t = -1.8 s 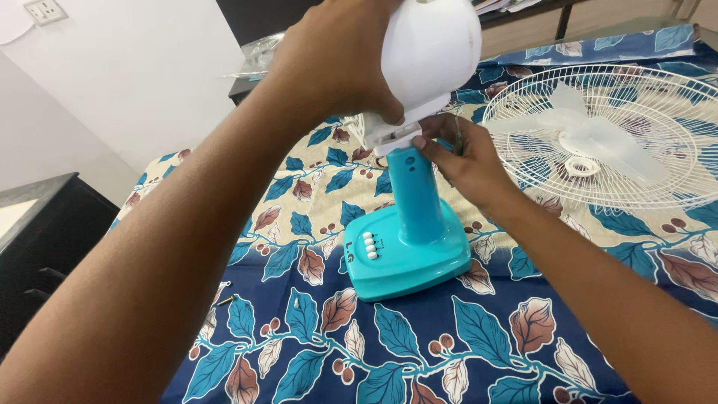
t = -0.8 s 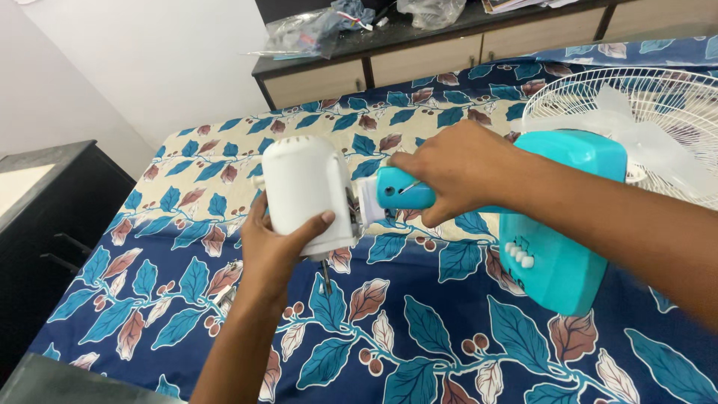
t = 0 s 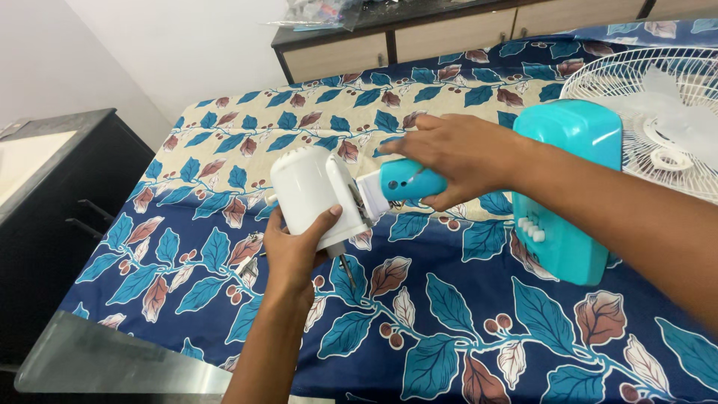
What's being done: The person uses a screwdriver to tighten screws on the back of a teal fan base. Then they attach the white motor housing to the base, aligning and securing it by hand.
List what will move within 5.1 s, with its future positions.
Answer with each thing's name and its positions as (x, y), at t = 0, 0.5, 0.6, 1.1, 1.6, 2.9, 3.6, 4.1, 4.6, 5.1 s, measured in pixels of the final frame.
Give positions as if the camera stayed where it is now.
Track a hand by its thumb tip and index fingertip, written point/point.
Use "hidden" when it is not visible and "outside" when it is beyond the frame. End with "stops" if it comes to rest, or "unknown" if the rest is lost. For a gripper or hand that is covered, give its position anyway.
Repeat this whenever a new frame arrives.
teal fan base: (536, 189) (511, 155) (512, 154) (509, 153) (505, 152) (498, 149) (499, 152) stops
white motor housing: (319, 199) (321, 220) (321, 219) (327, 227) (330, 231) stops
left hand: (337, 212)/(306, 201) (334, 230)/(306, 226) (336, 231)/(307, 224) (341, 237)/(308, 230) (332, 240)/(304, 241) (331, 242)/(299, 243) (328, 242)/(300, 247) (329, 246)/(295, 249) (330, 248)/(295, 252) (327, 241)/(298, 246)
right hand: (433, 205)/(390, 154) (428, 208)/(387, 176) (430, 207)/(389, 176) (429, 216)/(384, 187) (425, 219)/(381, 189) (426, 216)/(376, 191) (422, 219)/(376, 191) stops

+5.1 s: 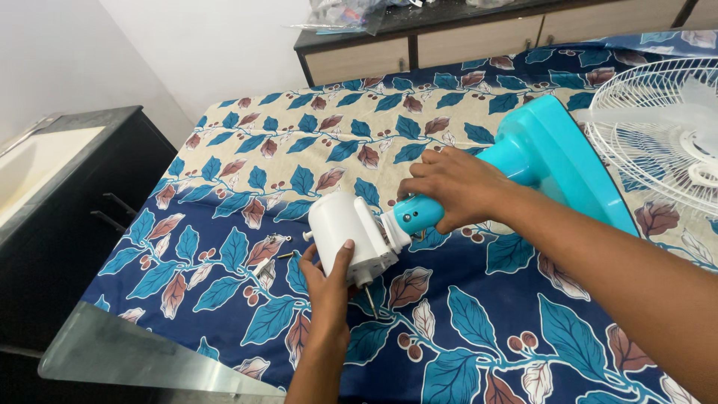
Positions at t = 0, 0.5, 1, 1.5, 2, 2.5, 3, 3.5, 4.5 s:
long metal screw: (284, 255) (294, 241) (306, 226) (319, 209) (389, 213) (399, 218) stops
left hand: (347, 244)/(317, 247) (292, 235)/(290, 233) (289, 255)/(289, 251) (326, 215)/(316, 192) (394, 217)/(389, 207) (400, 220)/(397, 210) (405, 229)/(395, 210) (418, 251)/(393, 212) (416, 254)/(392, 212)

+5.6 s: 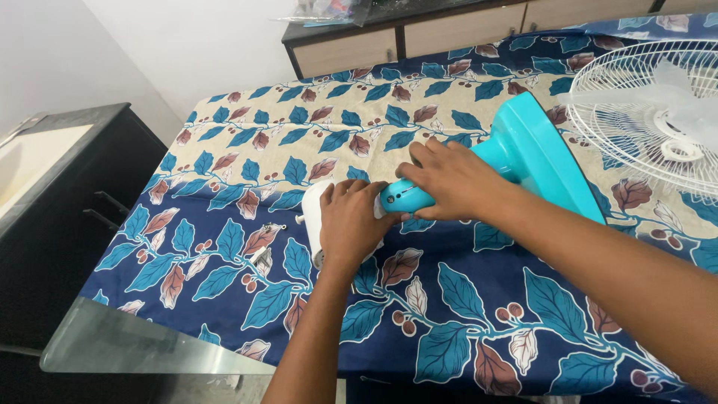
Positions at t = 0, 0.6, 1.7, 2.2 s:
left hand: (407, 220)/(387, 186) (407, 218)/(385, 185) (280, 230)/(286, 222) (280, 224)/(284, 218)
right hand: (423, 216)/(403, 174) (437, 175)/(416, 170) (421, 235)/(417, 229) (421, 234)/(419, 231)

